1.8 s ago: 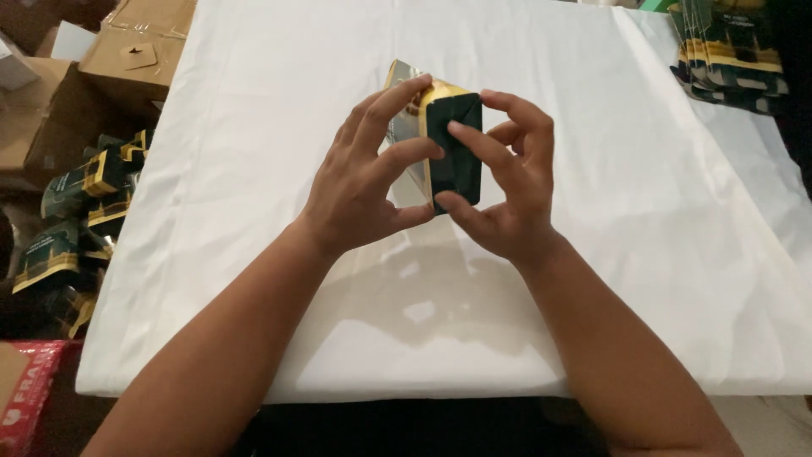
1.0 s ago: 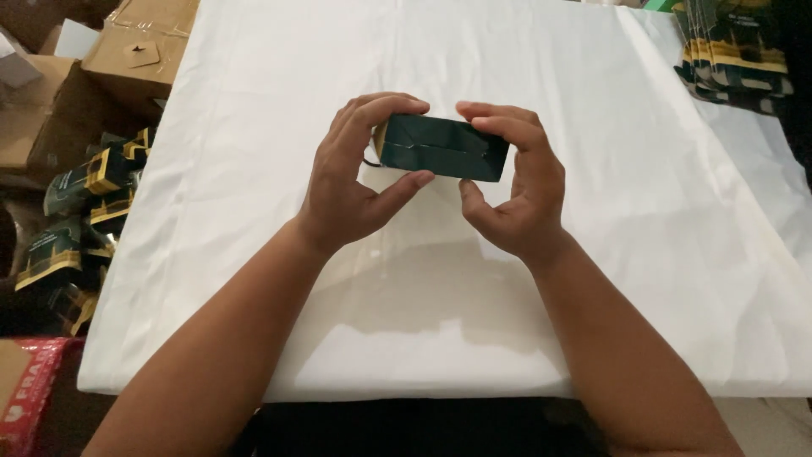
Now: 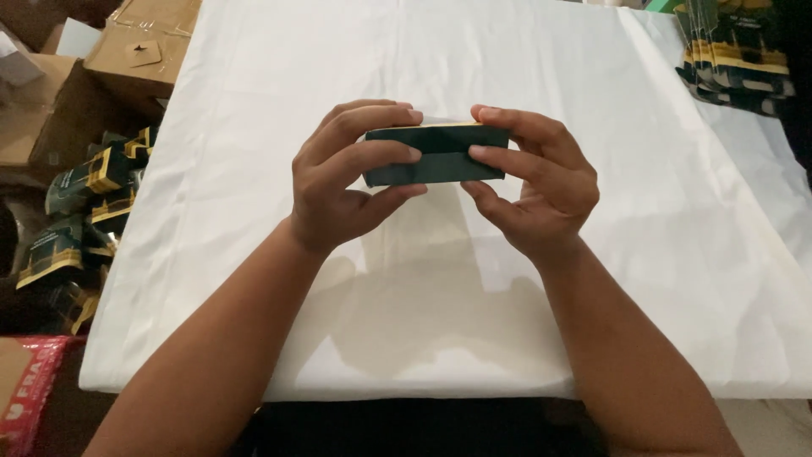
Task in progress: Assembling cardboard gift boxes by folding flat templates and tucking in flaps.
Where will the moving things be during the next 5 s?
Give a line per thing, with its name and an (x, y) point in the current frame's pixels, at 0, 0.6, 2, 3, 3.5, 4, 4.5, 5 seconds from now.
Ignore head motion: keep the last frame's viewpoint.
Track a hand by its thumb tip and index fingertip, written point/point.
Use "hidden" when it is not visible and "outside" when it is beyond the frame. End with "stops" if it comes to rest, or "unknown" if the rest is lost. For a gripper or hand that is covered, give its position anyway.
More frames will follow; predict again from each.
green and gold cardboard gift box: (436, 152) (416, 100) (432, 130) (457, 152) (461, 154) (458, 151) (444, 150) (436, 158)
left hand: (426, 180)/(410, 153) (390, 125)/(366, 60) (447, 183)/(389, 83) (452, 206)/(425, 109) (453, 207)/(427, 110) (459, 207)/(427, 107) (458, 201)/(430, 119) (419, 147)/(423, 107)
right hand: (466, 172)/(477, 153) (444, 180)/(453, 153) (473, 199)/(492, 77) (510, 155)/(515, 158) (630, 145)/(643, 135) (506, 157)/(512, 126) (488, 145)/(481, 136) (478, 145)/(464, 122)

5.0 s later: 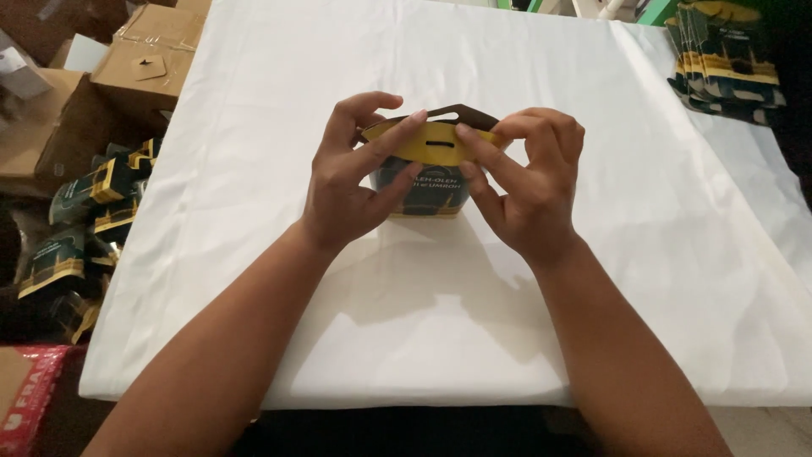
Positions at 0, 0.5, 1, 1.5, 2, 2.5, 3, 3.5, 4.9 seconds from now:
green and gold cardboard gift box: (431, 165) (428, 166) (431, 165) (430, 165) (434, 173) (424, 165) (423, 162) (428, 148) (429, 169)
left hand: (416, 154)/(419, 116) (414, 162)/(415, 153) (412, 160)/(395, 145) (409, 160)/(390, 141) (425, 227)/(433, 126) (423, 177)/(409, 116) (419, 171)/(414, 123) (399, 145)/(404, 128) (381, 138)/(415, 156)
right hand: (472, 152)/(459, 130) (461, 163)/(448, 133) (465, 164)/(468, 129) (469, 164)/(473, 132) (438, 244)/(473, 125) (447, 169)/(453, 137) (441, 178)/(435, 135) (452, 158)/(455, 115) (468, 145)/(430, 147)

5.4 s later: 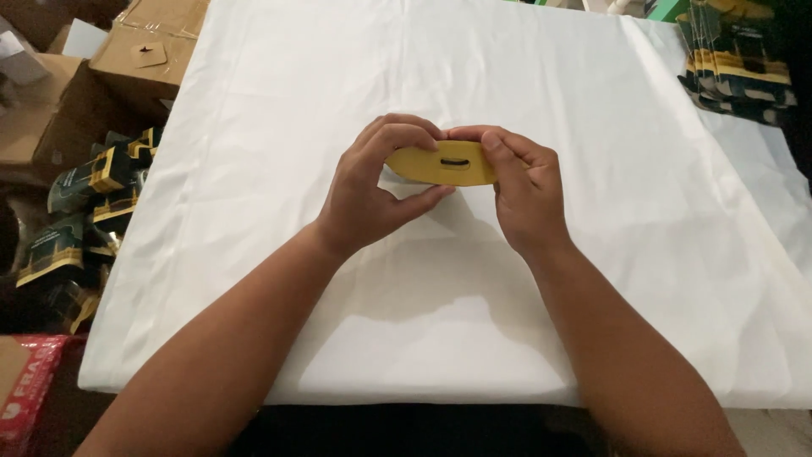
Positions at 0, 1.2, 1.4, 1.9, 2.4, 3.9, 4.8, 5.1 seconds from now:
green and gold cardboard gift box: (441, 164) (456, 164) (456, 162) (449, 138) (446, 125) (459, 140) outside (41, 246)
left hand: (448, 185)/(435, 141) (431, 197)/(434, 139) (432, 195)/(436, 137) (436, 169)/(406, 112) (433, 143)/(364, 72) (451, 207)/(420, 133) outside outside
right hand: (490, 130)/(452, 134) (491, 159)/(491, 145) (498, 155)/(493, 159) (522, 162)/(568, 101) (466, 143)/(470, 113) (484, 132)/(476, 131) (462, 228)/(460, 162) (472, 174)/(454, 162)

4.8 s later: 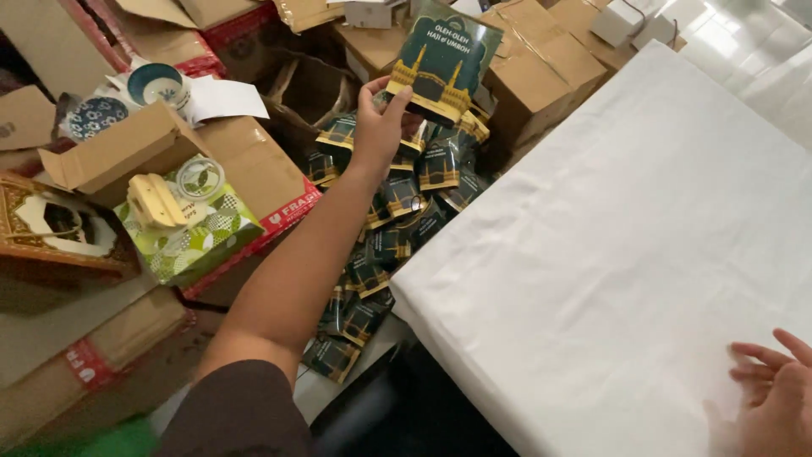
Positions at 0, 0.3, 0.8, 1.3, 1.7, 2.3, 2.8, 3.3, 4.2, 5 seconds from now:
green and gold cardboard gift box: (440, 66) (389, 145) hidden hidden hidden hidden hidden hidden hidden hidden
left hand: (406, 88)/(393, 81) (377, 114)/(365, 116) (775, 261)/(789, 225) (723, 320)/(740, 290) (727, 322)/(739, 290) (731, 323)/(741, 290) (796, 313)/(799, 281) (788, 267)/(790, 271) outside outside
right hand: (704, 395)/(767, 347) (771, 368)/(749, 337) (729, 338)/(726, 325) outside outside outside outside outside/(782, 329) outside outside

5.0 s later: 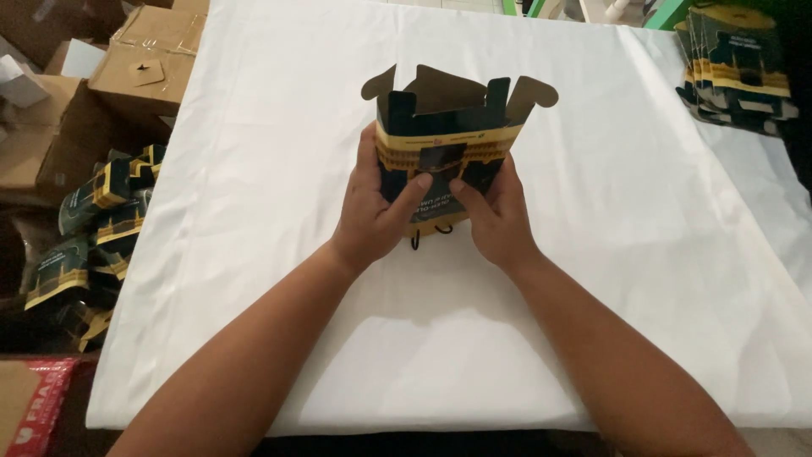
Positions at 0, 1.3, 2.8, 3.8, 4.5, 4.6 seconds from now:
green and gold cardboard gift box: (444, 152) (470, 169) (463, 184) (466, 174) stops
left hand: (423, 171)/(398, 115) (470, 224)/(422, 126) (410, 164)/(432, 160) (445, 218)/(448, 185) (445, 215)/(449, 200) (445, 213)/(448, 202)
right hand: (457, 181)/(466, 140) (493, 184)/(487, 153) (511, 169)/(498, 157) (475, 243)/(462, 190) (471, 208)/(470, 184) (468, 209)/(460, 196)

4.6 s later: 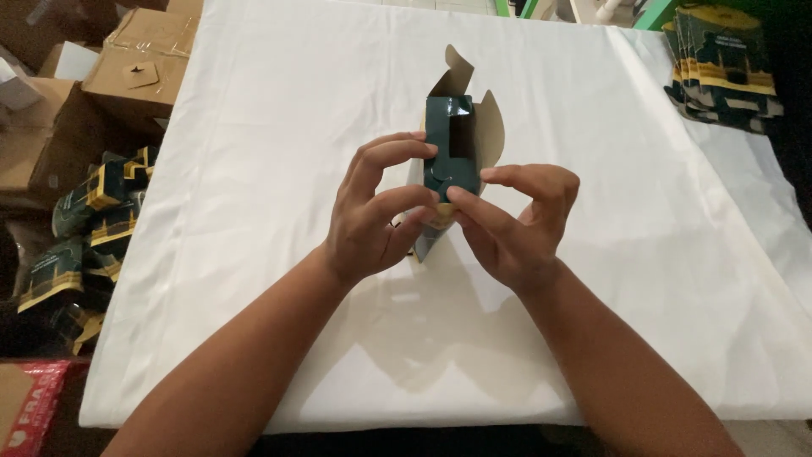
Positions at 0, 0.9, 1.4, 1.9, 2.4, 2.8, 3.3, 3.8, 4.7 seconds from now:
green and gold cardboard gift box: (450, 159) (445, 155) (472, 145) (455, 158) (445, 166) (443, 166) (438, 164) (437, 162) (466, 166)
left hand: (436, 209)/(439, 198) (422, 209)/(426, 162) (421, 181)/(420, 152) (458, 227)/(470, 214) (455, 224)/(469, 207) (447, 218)/(455, 197) (430, 213)/(447, 204) (439, 219)/(441, 200) (414, 186)/(429, 167)
right hand: (459, 205)/(451, 193) (435, 238)/(485, 176) (528, 142)/(528, 100) (467, 206)/(459, 190) (477, 212)/(482, 202) (467, 202)/(462, 195) (461, 197)/(448, 196) (465, 199)/(463, 193) (458, 177)/(467, 172)

